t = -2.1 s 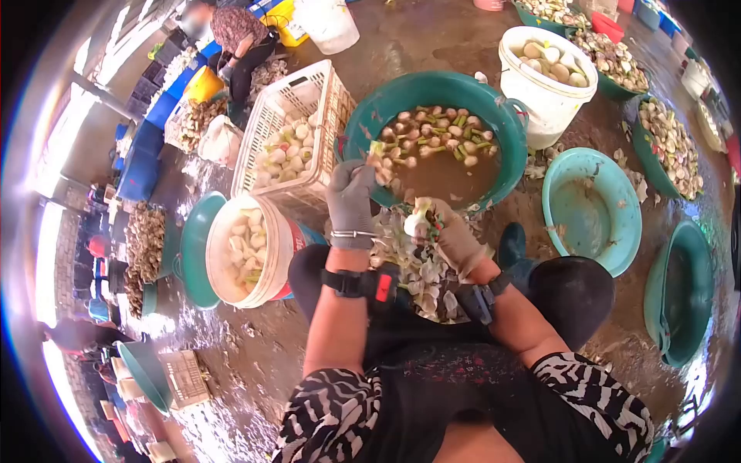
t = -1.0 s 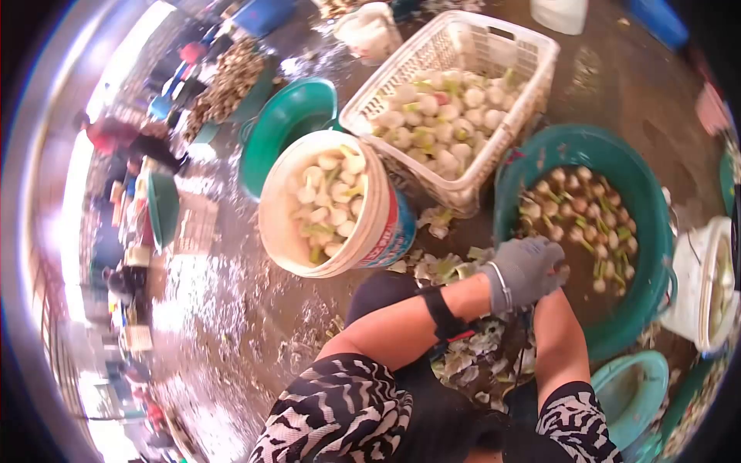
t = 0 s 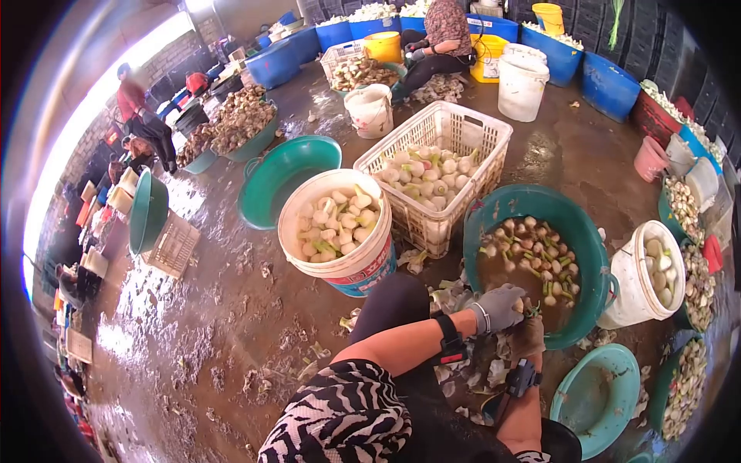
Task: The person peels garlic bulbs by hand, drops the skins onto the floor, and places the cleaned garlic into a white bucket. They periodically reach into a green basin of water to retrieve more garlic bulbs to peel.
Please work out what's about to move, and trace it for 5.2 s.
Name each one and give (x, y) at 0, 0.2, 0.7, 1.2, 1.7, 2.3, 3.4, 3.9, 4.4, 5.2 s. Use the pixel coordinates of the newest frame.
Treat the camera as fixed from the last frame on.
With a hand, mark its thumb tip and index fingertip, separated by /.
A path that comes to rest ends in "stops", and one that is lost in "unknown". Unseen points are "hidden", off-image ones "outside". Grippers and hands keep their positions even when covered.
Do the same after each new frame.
garlic bulb: hidden hidden hidden hidden hidden hidden hidden (525, 288) (530, 312) (525, 311)
left hand: (520, 316)/(523, 294) (514, 323)/(516, 298) (522, 303)/(517, 302) (525, 329)/(523, 322) (507, 274)/(518, 279) (517, 278)/(527, 290) (524, 257)/(525, 241) (524, 299)/(530, 275) (541, 313)/(540, 313) (533, 302)/(529, 311)
right hand: (521, 302)/(513, 298) (503, 323)/(510, 308) (510, 322)/(516, 311) (505, 328)/(505, 323) (490, 332)/(488, 328) (474, 335)/(472, 331) (513, 268)/(512, 267) (534, 286)/(529, 284) (536, 316)/(539, 310) (533, 327)/(533, 318)

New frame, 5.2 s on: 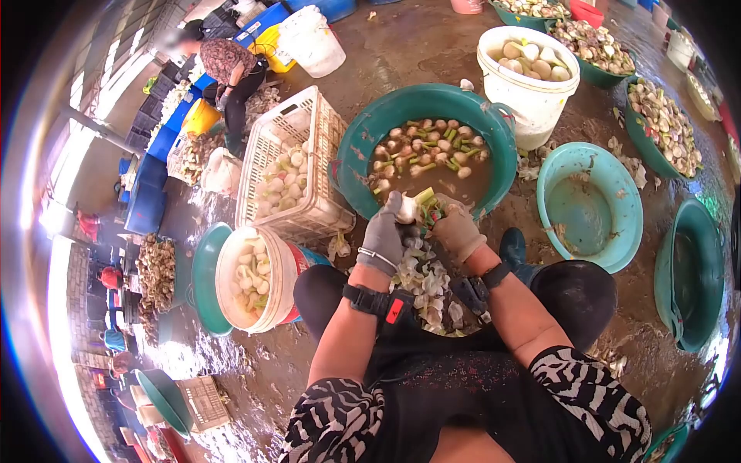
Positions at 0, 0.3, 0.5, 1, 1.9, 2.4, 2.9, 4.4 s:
garlic bulb: (406, 208) (405, 210) (398, 209) (393, 186) (357, 159) hidden hidden hidden
garlic bulb: hidden hidden hidden hidden hidden hidden (410, 184) (388, 185)
left hand: (401, 197)/(412, 205) (398, 194)/(413, 217) (396, 194)/(396, 199) (384, 177)/(395, 172) (336, 153)/(348, 149) (360, 151)/(365, 152) (417, 193)/(409, 173) (370, 172)/(385, 167)
right hand: (430, 212)/(423, 206) (425, 217)/(417, 211) (421, 219)/(415, 216) (408, 253)/(405, 246) (385, 240)/(381, 232) (453, 174)/(457, 172) (419, 174)/(418, 183) (409, 243)/(406, 230)

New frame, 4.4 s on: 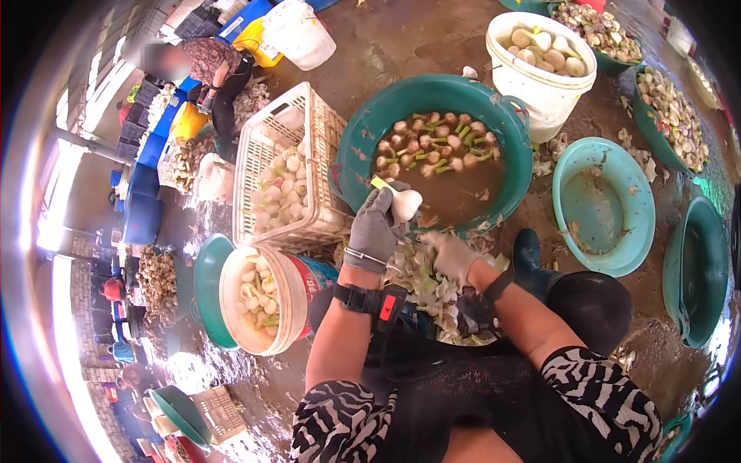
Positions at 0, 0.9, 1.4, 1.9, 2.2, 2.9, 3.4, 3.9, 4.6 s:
garlic bulb: hidden hidden (409, 178) (429, 218) (438, 236) (440, 236) (440, 242) (435, 239) (397, 215)
left hand: (383, 190)/(399, 183) (345, 155)/(352, 152) (416, 190)/(406, 166) (439, 226)/(424, 208) (437, 232)/(438, 227) (451, 242)/(437, 225) (430, 234)/(441, 235) (419, 219)/(435, 229) (377, 197)/(395, 196)
right hand: (426, 259)/(422, 245) (468, 172)/(472, 164) (430, 167)/(424, 171) (448, 210)/(445, 217) (448, 233)/(449, 234) (460, 241)/(454, 238) (456, 243)/(451, 237) (457, 251)/(452, 239) (437, 270)/(431, 266)

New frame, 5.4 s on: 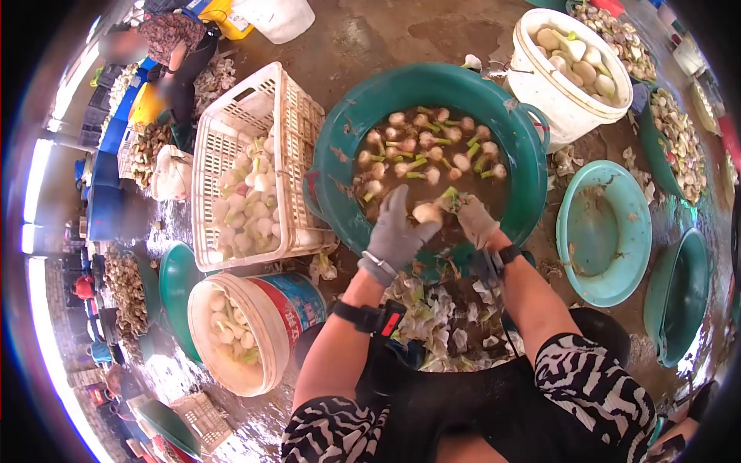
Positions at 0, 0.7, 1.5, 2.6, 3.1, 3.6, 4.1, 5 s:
garlic bulb: (427, 213) (432, 267) (442, 294) hidden hidden hidden hidden hidden
garlic bulb: hidden hidden hidden hidden (424, 209) (440, 262) (436, 283) hidden
left hand: (426, 222)/(403, 188) (448, 289)/(438, 265) (449, 296)/(451, 284) (384, 176)/(389, 172) (434, 223)/(418, 193) (435, 254)/(448, 257) (452, 296)/(436, 268) (352, 175)/(367, 169)
right hand: (443, 207)/(442, 203) (451, 287)/(446, 275) (460, 316)/(463, 294) (463, 177)/(465, 176) (437, 215)/(433, 211) (459, 267)/(453, 250) (450, 302)/(443, 285) (475, 177)/(475, 170)

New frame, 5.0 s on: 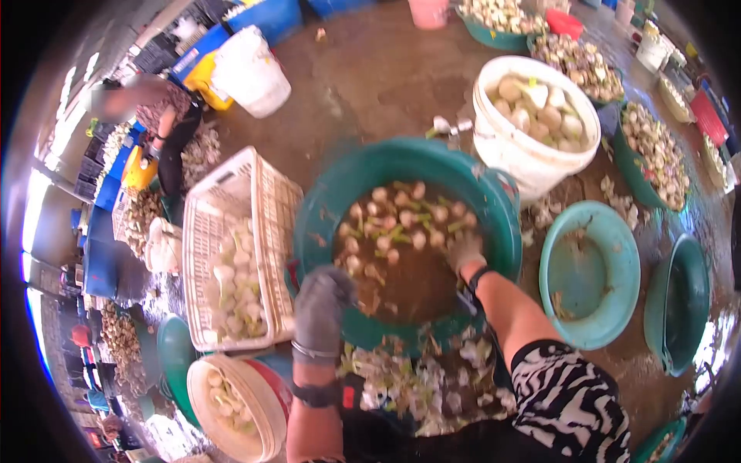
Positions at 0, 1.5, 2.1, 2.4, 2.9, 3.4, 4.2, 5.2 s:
garlic bulb: hidden (411, 377) (377, 371) hidden hidden hidden hidden hidden
garlic bulb: hidden hidden hidden hidden hidden (408, 334) (423, 384) (254, 318)
left hand: (320, 280)/(335, 270) (393, 379)/(418, 371) (355, 360)/(352, 345) (260, 309)/(270, 299) (390, 290)/(368, 266) (416, 347)/(401, 316) (417, 378)/(422, 374) (238, 321)/(251, 301)
right hand: (450, 250)/(450, 242) (441, 384)/(435, 367) (418, 364)/(410, 358) (414, 301)/(414, 293) (429, 258)/(424, 261) (419, 340)/(416, 334) (453, 397)/(441, 383) (399, 363)/(393, 351)

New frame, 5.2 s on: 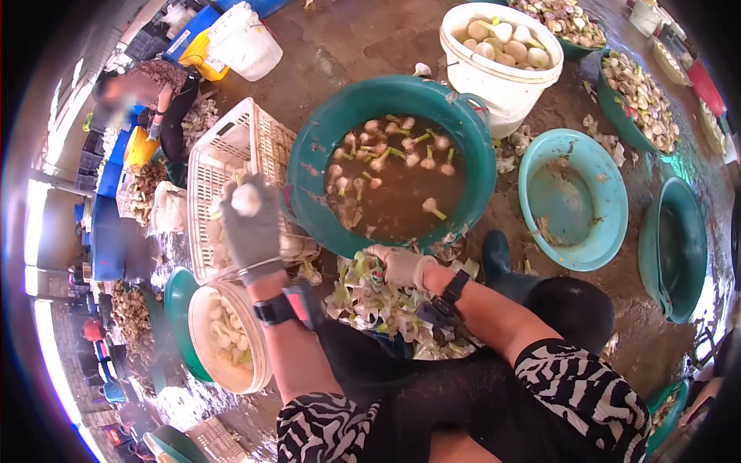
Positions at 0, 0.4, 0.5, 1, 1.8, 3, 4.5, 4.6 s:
garlic bulb: (245, 200) (297, 184) (303, 186) (181, 299) hidden hidden hidden hidden
garlic bulb: hidden hidden hidden (400, 204) (391, 258) (213, 192) hidden hidden
left hand: (232, 204)/(243, 185) (275, 179)/(290, 172) (282, 178)/(296, 173) (195, 285)/(183, 281) (399, 263)/(393, 249) (239, 208)/(244, 194) (360, 196)/(339, 175) (364, 203)/(348, 181)
right hand: (379, 260)/(374, 251) (439, 161)/(446, 163) (438, 170)/(445, 171) (408, 193)/(406, 195) (409, 261)/(403, 256) (387, 194)/(384, 190) (366, 177)/(362, 184) (367, 184)/(367, 192)

